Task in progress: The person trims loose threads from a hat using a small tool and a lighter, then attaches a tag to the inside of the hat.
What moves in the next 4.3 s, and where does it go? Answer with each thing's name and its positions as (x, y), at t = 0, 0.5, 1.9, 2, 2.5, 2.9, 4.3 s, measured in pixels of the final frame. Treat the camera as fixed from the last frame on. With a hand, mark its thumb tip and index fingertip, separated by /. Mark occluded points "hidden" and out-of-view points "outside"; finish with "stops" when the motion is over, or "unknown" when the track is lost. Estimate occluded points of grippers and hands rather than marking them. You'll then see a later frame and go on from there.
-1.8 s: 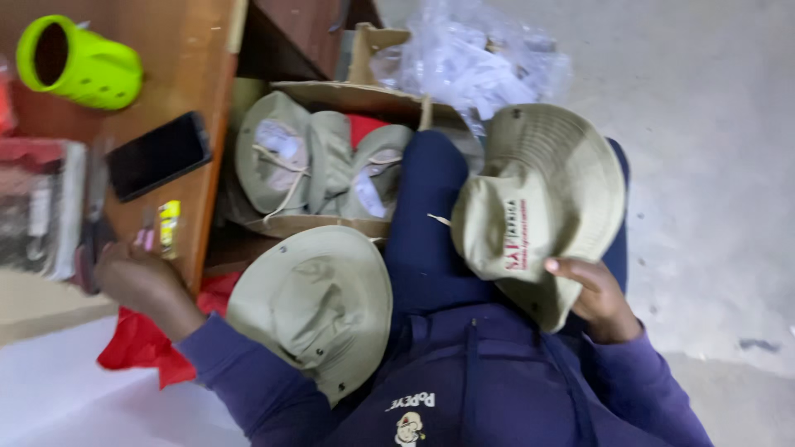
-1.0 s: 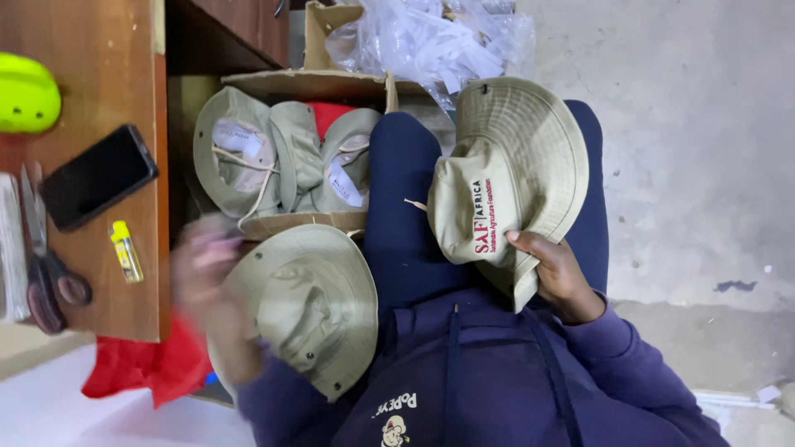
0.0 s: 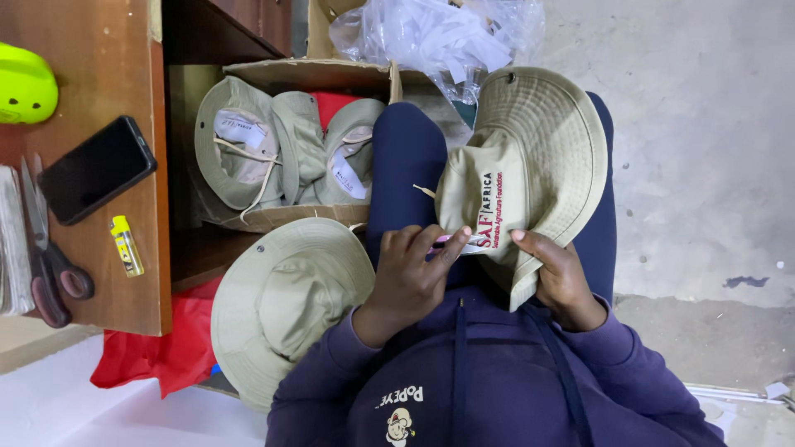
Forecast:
left hand: (448, 256)/(468, 232) (466, 255)/(469, 231) (461, 252)/(464, 226) (462, 254)/(465, 229) (462, 252)/(466, 228) (456, 242)/(466, 224) (464, 254)/(467, 230)

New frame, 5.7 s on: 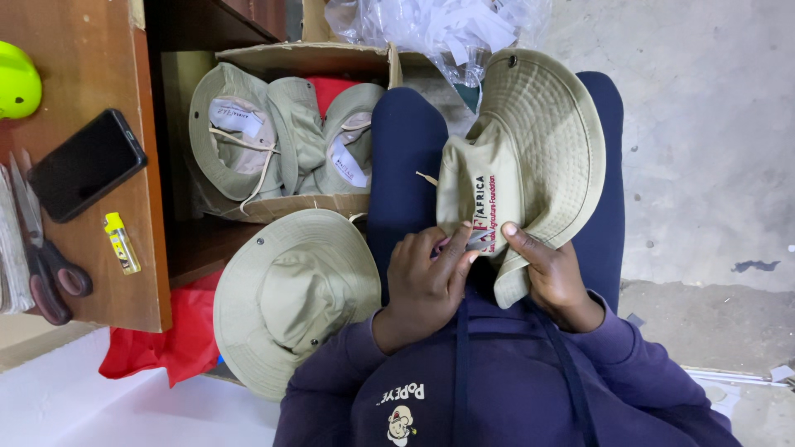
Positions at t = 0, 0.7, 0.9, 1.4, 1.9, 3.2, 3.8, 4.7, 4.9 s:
right hand: (507, 228)/(512, 206) (508, 229)/(511, 212) (508, 231)/(512, 212) (507, 230)/(509, 211) (503, 232)/(509, 209) (497, 239)/(500, 209) (490, 235)/(496, 206) stops

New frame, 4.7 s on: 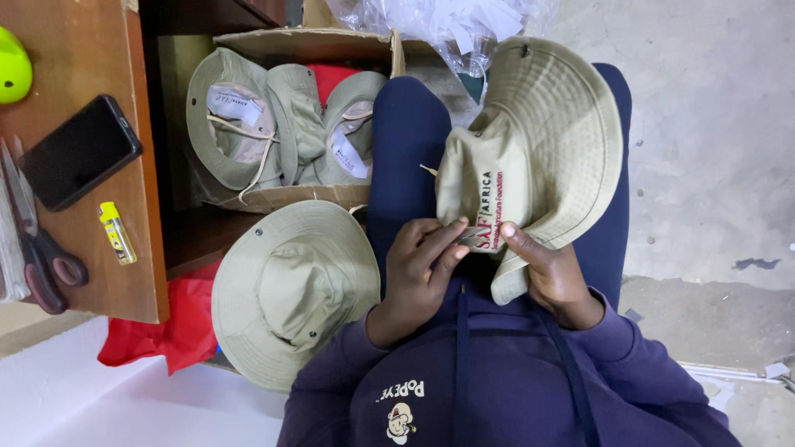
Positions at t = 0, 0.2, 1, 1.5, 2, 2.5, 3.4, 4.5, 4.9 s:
right hand: (494, 232)/(505, 200) (492, 235)/(505, 202) (495, 237)/(511, 207) (496, 233)/(512, 200) (501, 234)/(515, 204) (500, 232)/(515, 204) (498, 239)/(507, 217) (503, 236)/(512, 212) (501, 231)/(511, 211)

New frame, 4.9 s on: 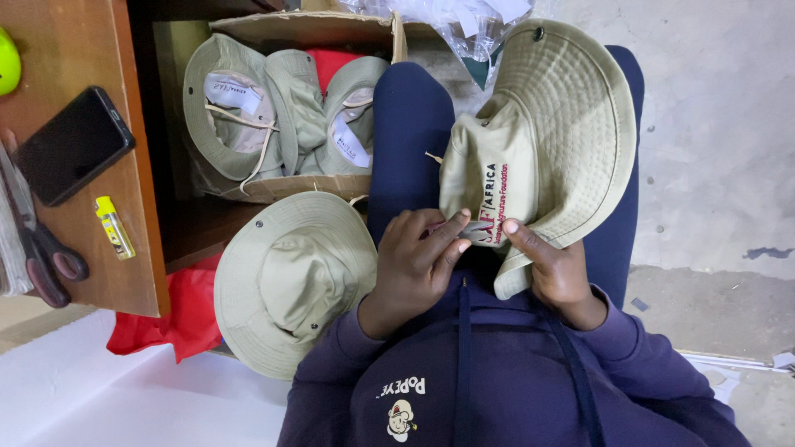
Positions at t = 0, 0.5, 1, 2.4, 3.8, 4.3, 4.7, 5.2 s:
khaki bucket hat with logo: (537, 149) (535, 149) (536, 149) (534, 150) (507, 161) (513, 158) stops
left hand: (466, 244)/(468, 215) (462, 243)/(464, 213) (463, 241)/(467, 213) (466, 242)/(468, 214) (450, 241)/(451, 212) (448, 245)/(451, 215) (454, 244)/(455, 215) (448, 237)/(444, 211)
right hand: (505, 225)/(515, 203) (505, 227)/(514, 204) (503, 225)/(512, 202) (502, 226)/(512, 203) (525, 229)/(515, 201) (500, 244)/(494, 206) (513, 252)/(511, 217) (500, 251)/(502, 219)

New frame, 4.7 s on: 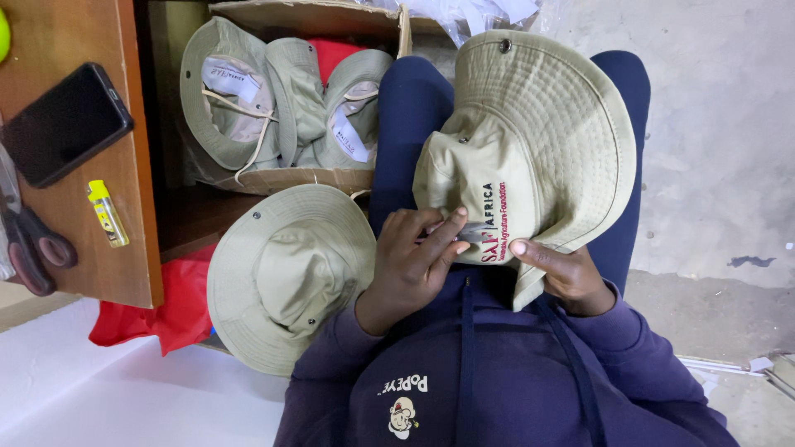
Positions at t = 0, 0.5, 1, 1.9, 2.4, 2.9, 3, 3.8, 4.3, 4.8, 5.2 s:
right hand: (519, 253)/(518, 217) (507, 252)/(510, 219) (502, 253)/(506, 222) (502, 246)/(508, 210) stops

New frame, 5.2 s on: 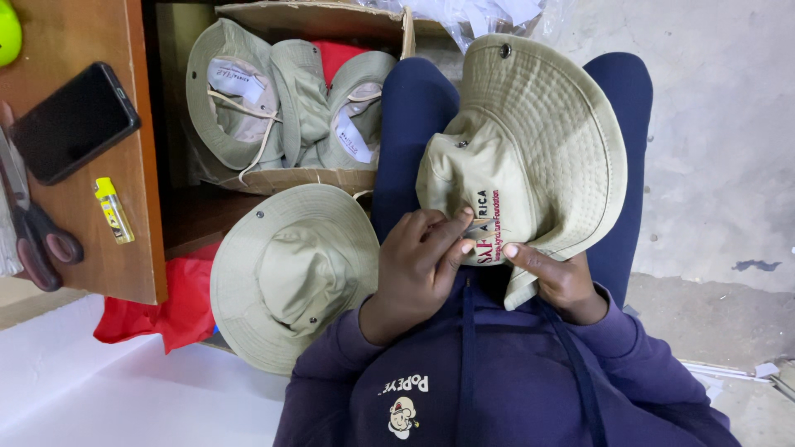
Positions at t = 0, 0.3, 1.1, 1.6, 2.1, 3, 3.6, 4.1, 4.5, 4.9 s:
right hand: (499, 248)/(503, 217) (499, 246)/(504, 216) (499, 247)/(507, 214) (498, 245)/(505, 213) (504, 249)/(511, 219) (535, 254)/(530, 214) stops

